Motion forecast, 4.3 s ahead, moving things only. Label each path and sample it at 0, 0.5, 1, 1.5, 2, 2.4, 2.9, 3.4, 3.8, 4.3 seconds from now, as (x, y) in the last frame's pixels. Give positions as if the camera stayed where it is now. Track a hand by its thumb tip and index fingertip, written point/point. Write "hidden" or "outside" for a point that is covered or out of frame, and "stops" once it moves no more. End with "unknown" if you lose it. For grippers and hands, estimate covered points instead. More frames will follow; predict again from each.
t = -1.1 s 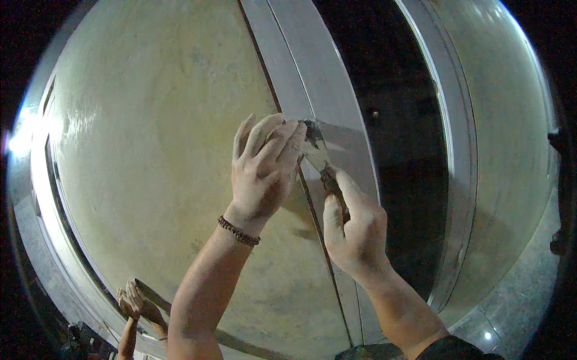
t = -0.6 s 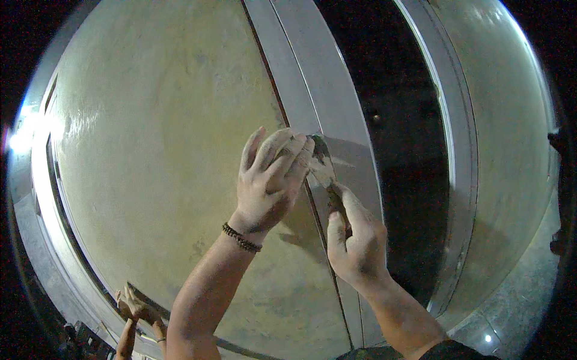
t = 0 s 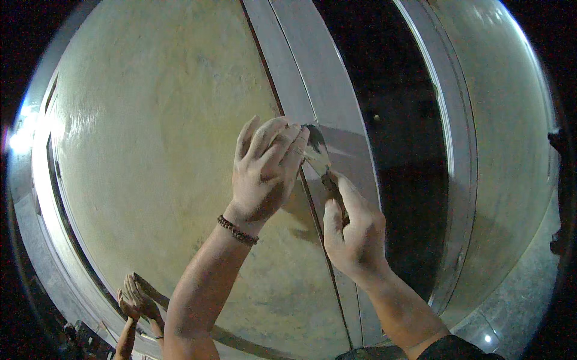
metal putty knife: (325, 170) (316, 138) (372, 282) (379, 293) (364, 212) (359, 208) (386, 222) (356, 208) (356, 206) (361, 207)
left hand: (292, 151)/(307, 127) (283, 130)/(298, 106) (323, 233)/(331, 203) (330, 225)/(329, 187) (326, 215)/(333, 193) (318, 206)/(328, 185) (342, 215)/(351, 191) (313, 204)/(325, 182) (314, 200)/(326, 181) (322, 196)/(331, 176)
right hand: (330, 198)/(335, 168) (332, 170)/(328, 150) (377, 307)/(379, 293) (386, 314)/(386, 295) (378, 238)/(375, 216) (376, 234)/(372, 211) (394, 244)/(394, 219) (373, 233)/(367, 209) (370, 234)/(369, 209) (375, 229)/(373, 204)

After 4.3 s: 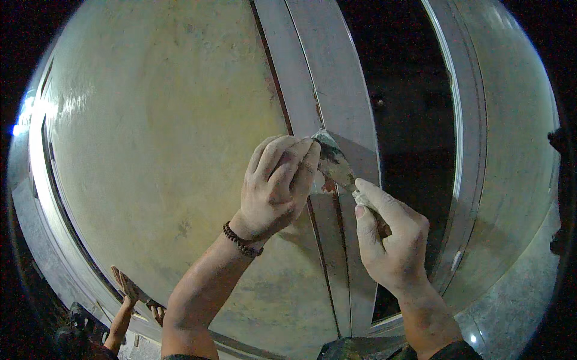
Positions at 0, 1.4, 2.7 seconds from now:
metal putty knife: (347, 182) (334, 182) (316, 173)
left hand: (306, 169)/(316, 147) (294, 165)/(306, 144) (283, 158)/(297, 133)
right hand: (362, 208)/(361, 179) (344, 211)/(345, 185) (324, 211)/(331, 180)

